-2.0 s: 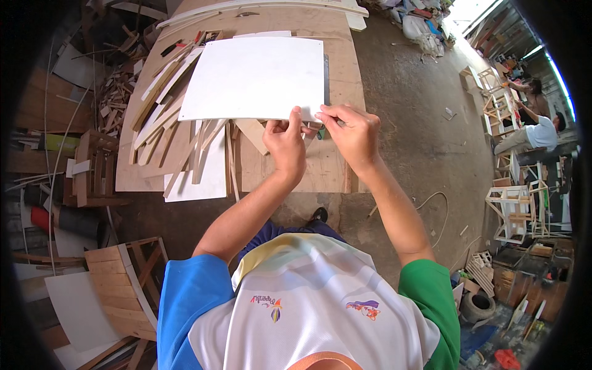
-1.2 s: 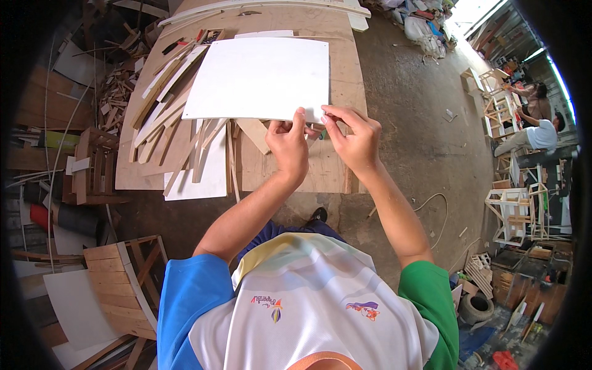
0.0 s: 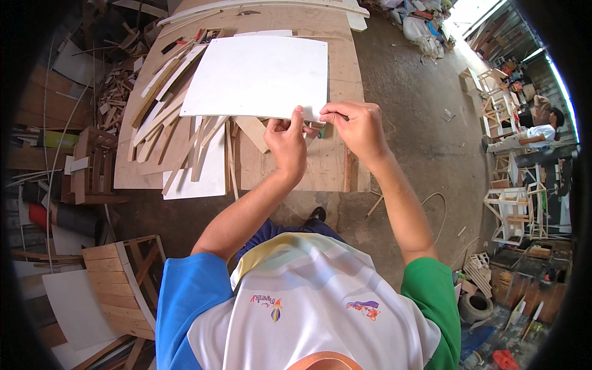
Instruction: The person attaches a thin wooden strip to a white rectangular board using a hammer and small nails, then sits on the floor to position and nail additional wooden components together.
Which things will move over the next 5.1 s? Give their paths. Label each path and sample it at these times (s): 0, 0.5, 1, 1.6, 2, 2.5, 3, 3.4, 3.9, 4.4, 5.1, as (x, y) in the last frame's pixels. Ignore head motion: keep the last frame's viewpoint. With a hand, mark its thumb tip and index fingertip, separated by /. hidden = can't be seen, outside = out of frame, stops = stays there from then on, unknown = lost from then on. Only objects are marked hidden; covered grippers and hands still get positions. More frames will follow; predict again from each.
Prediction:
white-faced plywood board: (259, 78) (259, 77) (259, 75) (256, 78) (255, 81) (257, 80) (258, 79) (271, 80) (266, 83) (262, 87) (258, 89)
wooden-handled claw hammer: (349, 162) (349, 162) (349, 162) (349, 162) (347, 146) (350, 145) (388, 134) (368, 151) (377, 197) (378, 216) (355, 222)
right hand: (326, 115)/(326, 111) (324, 111)/(328, 109) (319, 110)/(326, 106) (332, 102)/(338, 99) (343, 169)/(358, 162) (340, 169)/(343, 167) (379, 185)/(388, 171) (360, 230)/(376, 199) (366, 251)/(384, 218) (365, 246)/(382, 214) (351, 249)/(372, 216)

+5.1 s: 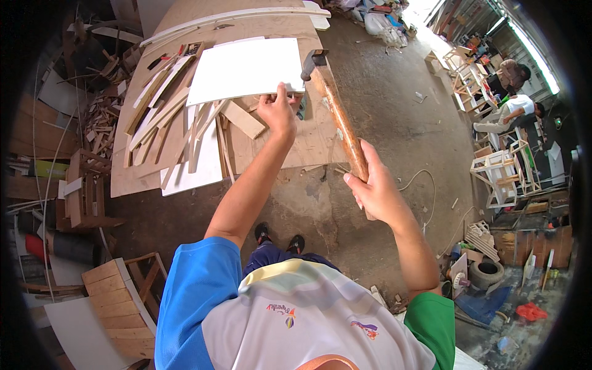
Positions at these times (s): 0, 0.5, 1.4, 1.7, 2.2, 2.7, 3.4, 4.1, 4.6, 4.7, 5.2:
white-faced plywood board: (247, 69) (245, 68) (244, 67) (243, 66) (242, 66) (247, 68) (250, 67) (253, 67) (272, 71) (275, 73) (276, 76)
wooden-handled claw hammer: (339, 113) (340, 102) (335, 118) (335, 120) (333, 124) (332, 108) (311, 47) (314, 62) (335, 83) (337, 84) (344, 84)
left hand: (281, 83)/(280, 85) (280, 82)/(279, 84) (282, 81)/(281, 83) (282, 83)/(281, 85) (281, 83)/(281, 85) (283, 85)/(282, 86) (286, 92)/(285, 92) (284, 94)/(285, 94) (294, 101)/(295, 101) stops
right hand: (347, 176)/(358, 146) (347, 173)/(361, 140) (345, 181)/(358, 148) (344, 184)/(357, 151) (345, 188)/(358, 153) (334, 167)/(345, 152) (302, 94)/(318, 85) (295, 95)/(307, 84) (307, 103)/(318, 94) (308, 105)/(319, 95) (311, 104)/(325, 93)

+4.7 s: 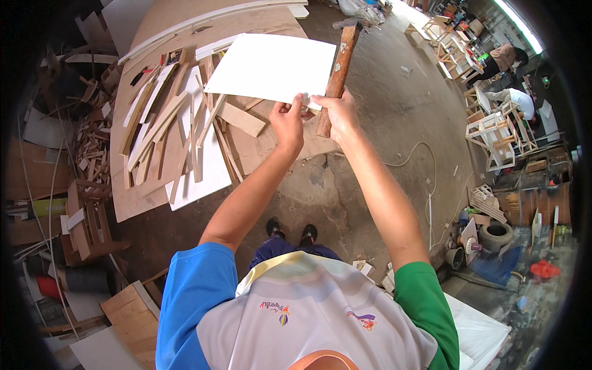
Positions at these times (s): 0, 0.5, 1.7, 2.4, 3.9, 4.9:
white-faced plywood board: (275, 68) (276, 71) (324, 63) (350, 69) (345, 88) (349, 80)
wooden-handled claw hammer: (339, 72) (347, 71) (400, 92) (403, 89) (389, 85) (409, 93)
left hand: (299, 94)/(300, 95) (300, 95)/(301, 97) (333, 102)/(327, 96) (356, 120)/(360, 114) (371, 115)/(364, 110) (369, 102)/(367, 106)
right hand: (314, 96)/(323, 84) (317, 94)/(328, 82) (368, 102)/(383, 97) (382, 100)/(388, 97) (375, 117)/(382, 111) (392, 106)/(395, 104)

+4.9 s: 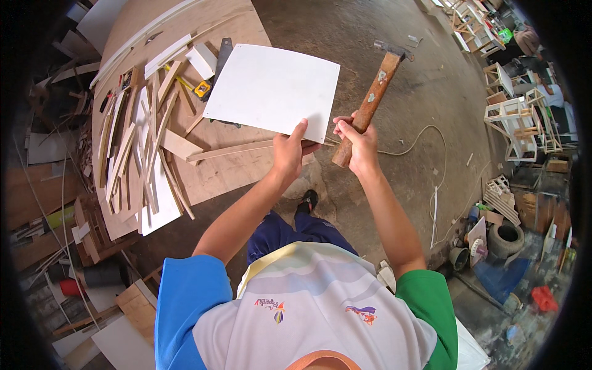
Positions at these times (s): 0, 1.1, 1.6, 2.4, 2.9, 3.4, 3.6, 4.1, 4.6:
white-faced plywood board: (275, 91) (300, 110) (283, 96) (281, 96) (277, 90) (221, 123) (216, 132) (207, 128) (209, 127)
wooden-handled claw hammer: (374, 97) (381, 102) (384, 104) (379, 100) (378, 98) (299, 99) (269, 110) (245, 113) (249, 113)
left hand: (304, 121)/(309, 121) (311, 116)/(318, 118) (313, 121)/(320, 122) (310, 122)/(313, 118) (313, 123)/(313, 119) (256, 144)/(253, 142) (254, 156)/(251, 152) (241, 158)/(240, 153) (238, 156)/(238, 153)
right hand: (341, 123)/(350, 116) (344, 124)/(356, 117) (346, 124)/(357, 117) (343, 124)/(355, 117) (339, 124)/(353, 115) (282, 139)/(289, 129) (257, 150)/(264, 139) (241, 152)/(247, 142) (244, 151)/(251, 141)

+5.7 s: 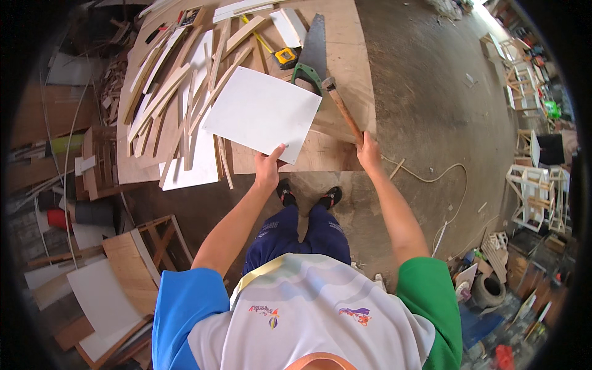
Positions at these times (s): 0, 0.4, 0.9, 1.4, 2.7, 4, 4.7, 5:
white-faced plywood board: (264, 113) (327, 126) (377, 197) (363, 212) (365, 219) (366, 214) (364, 209) (364, 209)
wooden-handled claw hammer: (345, 113) (410, 196) (413, 253) (377, 253) (375, 240) stops
thin wooden strip: (333, 135) (382, 189) (404, 219) (378, 232) (390, 222) (381, 226) stops
left hand: (282, 146)/(278, 140) (326, 169)/(326, 162) (358, 221)/(359, 212) (349, 216)/(354, 209) (354, 200)/(359, 206) (354, 209)/(356, 209) (349, 197)/(348, 195) (348, 199)/(348, 198)
right hand: (358, 145)/(364, 135) (389, 220)/(397, 217) (384, 255)/(390, 255) (357, 250)/(361, 253) (367, 234)/(368, 237) stops

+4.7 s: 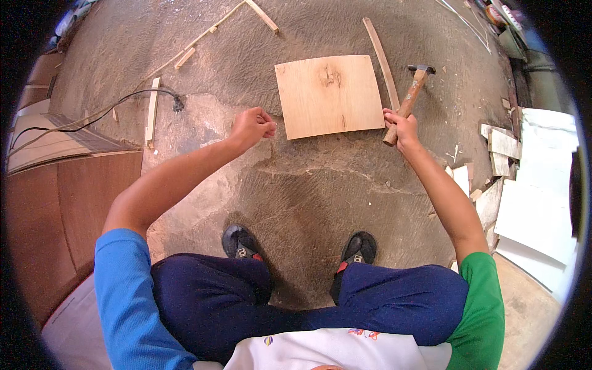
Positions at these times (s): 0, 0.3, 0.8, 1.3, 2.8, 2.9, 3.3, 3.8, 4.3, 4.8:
white-faced plywood board: (329, 96) (329, 97) (328, 98) (331, 95) (326, 85) (326, 86) (326, 88) (318, 79) (329, 59) (334, 75)
thin wooden strip: (383, 63) (383, 64) (385, 62) (386, 61) (390, 68) (388, 65) (370, 74) (339, 78) (398, 50) (337, 8)
left hand: (274, 123)/(270, 123) (280, 127)/(279, 127) (287, 120)/(284, 129) (294, 116)/(290, 122) (288, 102)/(281, 107) (282, 102)/(276, 107) (283, 108)/(275, 113) (271, 82)/(266, 88) (294, 41)/(285, 40) (286, 19)/(283, 20)
right hand: (387, 112)/(391, 110) (386, 113)/(390, 113) (386, 118)/(396, 119) (387, 119)/(396, 118) (366, 105)/(374, 94) (401, 112)/(406, 103) (377, 124)/(380, 107) (361, 128)/(365, 116) (369, 79)/(371, 68) (331, 44)/(336, 35)

